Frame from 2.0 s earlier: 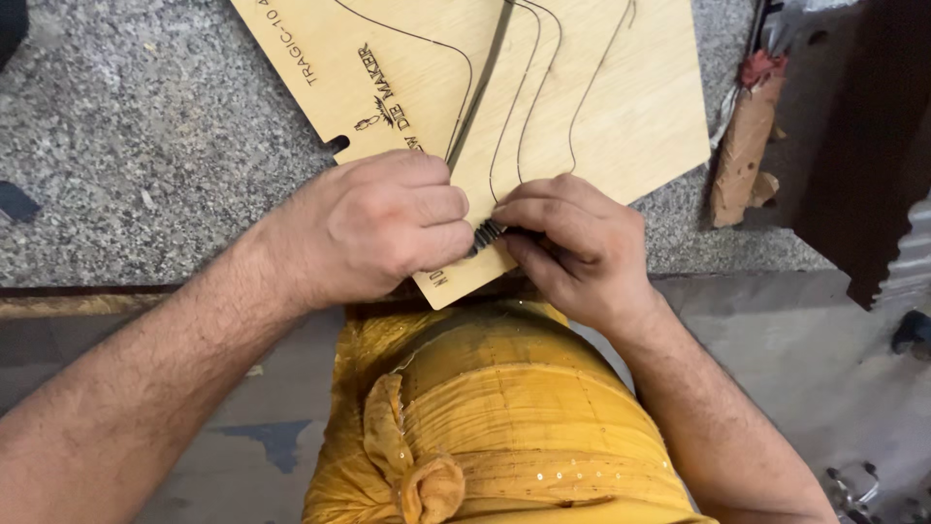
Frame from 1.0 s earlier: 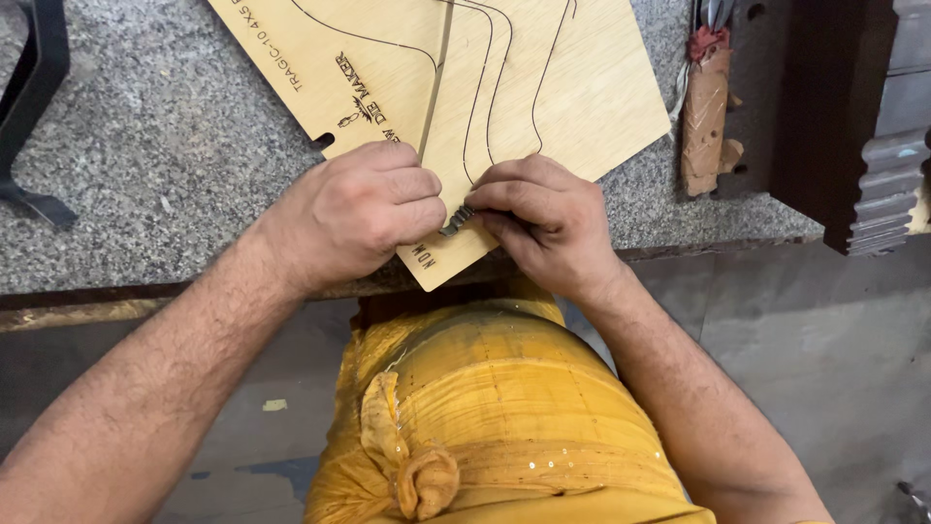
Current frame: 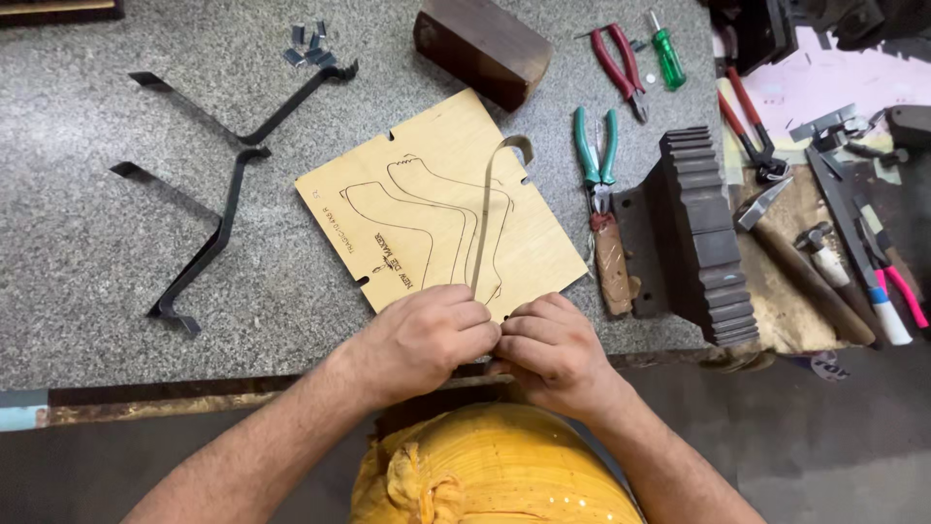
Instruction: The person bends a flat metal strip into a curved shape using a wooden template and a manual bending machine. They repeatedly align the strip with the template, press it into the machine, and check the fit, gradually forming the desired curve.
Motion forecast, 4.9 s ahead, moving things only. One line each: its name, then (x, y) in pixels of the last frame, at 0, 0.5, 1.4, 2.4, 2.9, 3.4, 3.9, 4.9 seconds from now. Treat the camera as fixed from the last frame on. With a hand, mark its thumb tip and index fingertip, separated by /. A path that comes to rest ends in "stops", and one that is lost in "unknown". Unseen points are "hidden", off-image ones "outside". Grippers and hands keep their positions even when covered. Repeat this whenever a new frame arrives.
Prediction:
bent steel strip with serrated end: (483, 226) (432, 243) (421, 250) (427, 260) (426, 264) (425, 265) (425, 265) (422, 257)
left hand: (475, 351)/(476, 346) (454, 361)/(446, 362) (424, 337)/(426, 329) (414, 337)/(424, 331) (420, 337)/(422, 332) (422, 337)/(424, 331) (420, 338)/(423, 332) (416, 332)/(432, 325)
right hand: (493, 363)/(495, 343) (467, 364)/(473, 351) (481, 313)/(486, 299) (477, 318)/(479, 300) (462, 330)/(454, 321) (470, 324)/(456, 318) (467, 331)/(455, 323) (476, 327)/(461, 317)

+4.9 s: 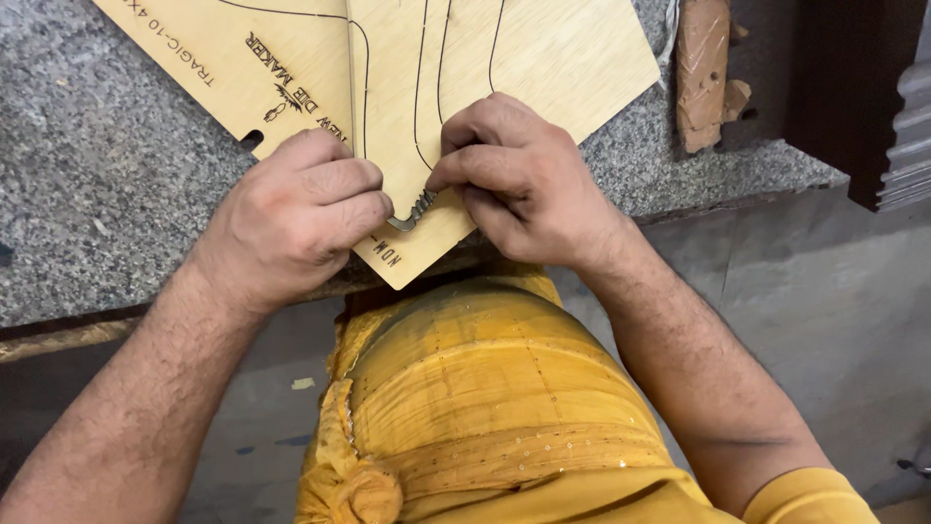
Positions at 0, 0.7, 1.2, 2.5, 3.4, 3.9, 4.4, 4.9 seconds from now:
bent steel strip with serrated end: (352, 73) (360, 85) (367, 59) (378, 30) (374, 28) (445, 11) outside outside
left hand: (367, 213)/(389, 204) (378, 214)/(374, 215) (365, 179)/(383, 153) (364, 200)/(367, 177) (365, 199)/(375, 178) (398, 269)/(369, 226) outside outside
right hand: (466, 191)/(439, 179) (449, 214)/(419, 210) (439, 199)/(420, 203) (438, 226)/(418, 204) (433, 222)/(420, 201) (499, 218)/(478, 217) outside outside

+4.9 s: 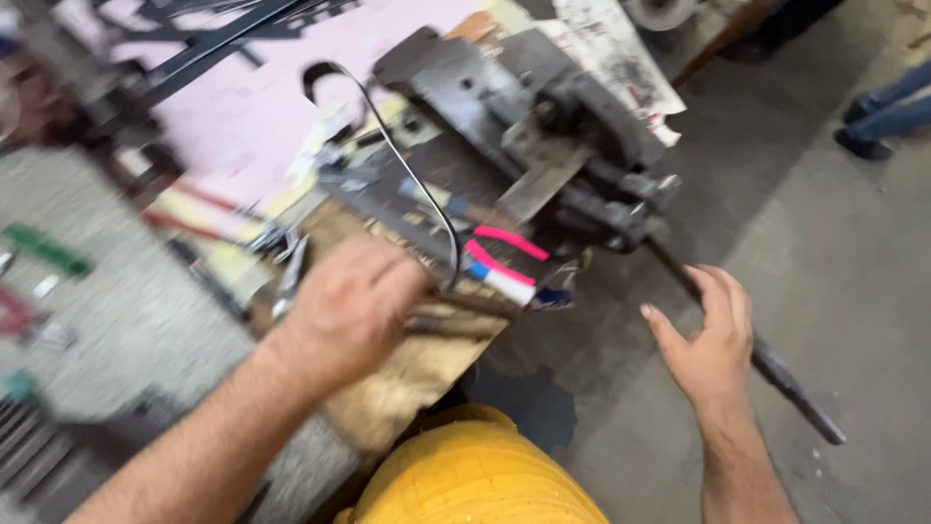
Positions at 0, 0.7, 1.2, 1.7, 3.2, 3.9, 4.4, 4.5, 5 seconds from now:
bent steel strip with serrated end: (403, 157) (481, 44) (478, 56) (465, 52) outside outside outside outside outside
long steel lever handle of the bending machine: (742, 341) (775, 360) (772, 370) (760, 367) hidden hidden hidden hidden hidden
left hand: (411, 285)/(418, 283) (468, 103)/(477, 97) (473, 108)/(472, 97) (462, 112)/(470, 96) outside outside outside outside outside
right hand: (650, 313)/(689, 278) (747, 356)/(796, 373) (725, 359)/(750, 370) (726, 353)/(744, 354) outside outside outside outside outside

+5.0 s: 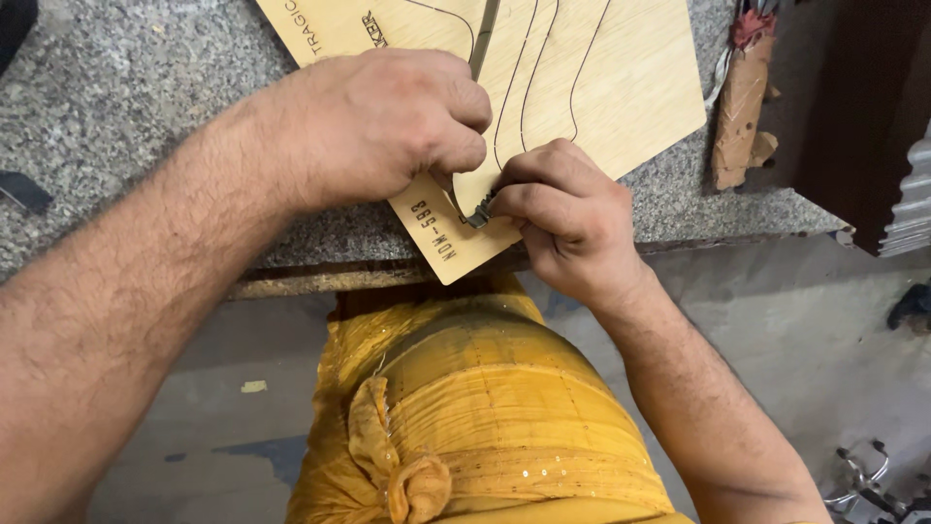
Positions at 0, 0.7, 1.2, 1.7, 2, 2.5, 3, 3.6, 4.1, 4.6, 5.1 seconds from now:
bent steel strip with serrated end: (484, 36) (479, 55) (483, 34) (488, 35) (505, 34) (745, 75) outside outside outside outside outside
left hand: (438, 167)/(448, 162) (448, 148)/(442, 124) (420, 158)/(440, 137) (416, 164)/(435, 142) (430, 201)/(435, 178) (591, 235)/(603, 211) outside outside outside outside outside
right hand: (520, 206)/(498, 204) (516, 221)/(491, 200) (505, 225)/(488, 198) (512, 237)/(492, 206) (523, 206)/(508, 211) (684, 266)/(735, 268) outside outside outside outside outside

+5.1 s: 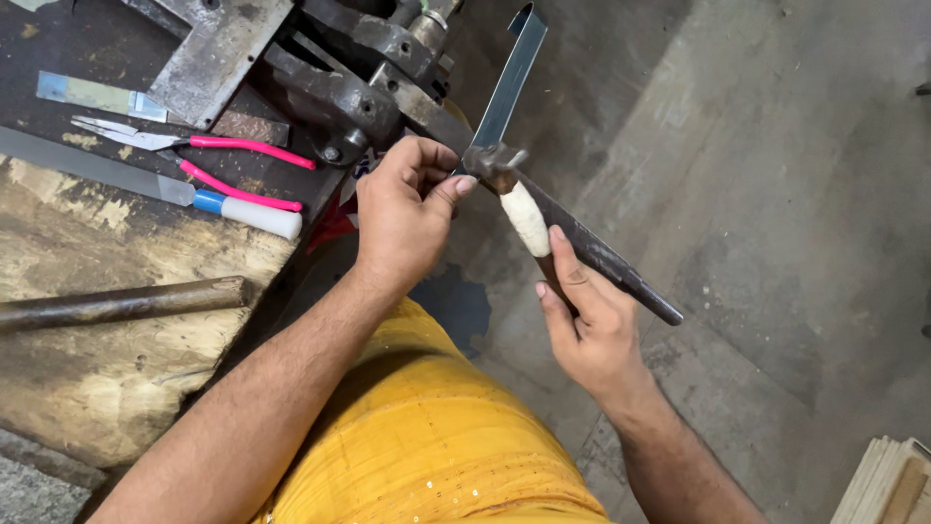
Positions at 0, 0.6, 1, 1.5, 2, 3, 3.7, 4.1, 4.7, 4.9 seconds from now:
bent steel strip with serrated end: (503, 95) (499, 101) (479, 140) outside outside outside outside outside outside outside
small hammer with white-taped handle: (527, 221) (550, 220) (586, 237) (209, 234) (144, 232) stops
left hand: (467, 178)/(451, 167) (470, 170)/(450, 165) (451, 192)/(432, 177) outside outside outside outside outside outside outside
right hand: (547, 289)/(563, 236) (558, 283)/(577, 230) (570, 303)/(609, 253) (261, 288)/(208, 259) outside outside outside outside outside outside

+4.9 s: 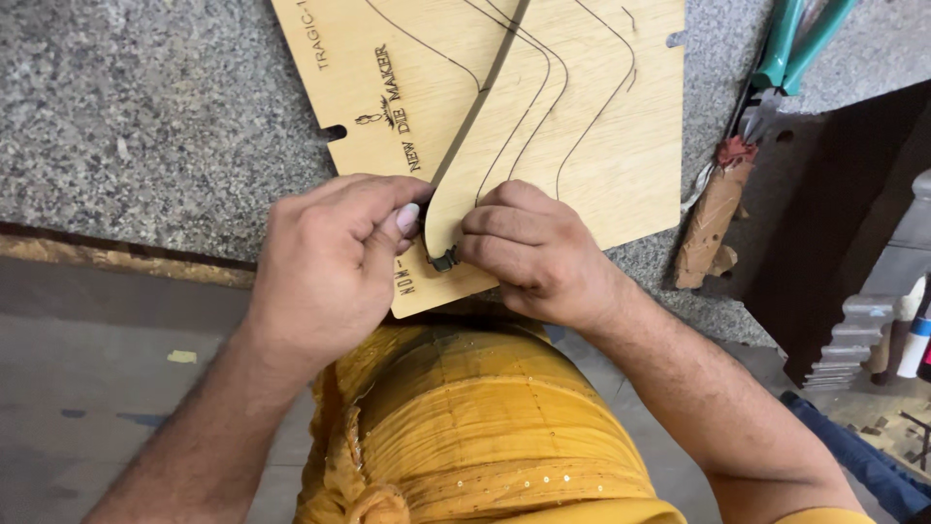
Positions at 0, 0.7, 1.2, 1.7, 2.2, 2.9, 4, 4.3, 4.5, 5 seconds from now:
bent steel strip with serrated end: (482, 99) (516, 105) outside outside outside outside outside outside outside outside
long steel lever handle of the bending machine: outside outside outside outside (897, 523) (866, 510) (894, 510) outside outside hidden
left hand: (401, 208)/(421, 185) (434, 269)/(440, 236) (882, 398)/(886, 365) outside outside outside outside outside outside (815, 414)/(821, 385)
right hand: (495, 277)/(459, 248) (496, 279)/(493, 272) (835, 356)/(895, 378) outside (902, 505)/outside (877, 498)/(872, 497) (887, 501)/(882, 498) outside outside (911, 443)/outside

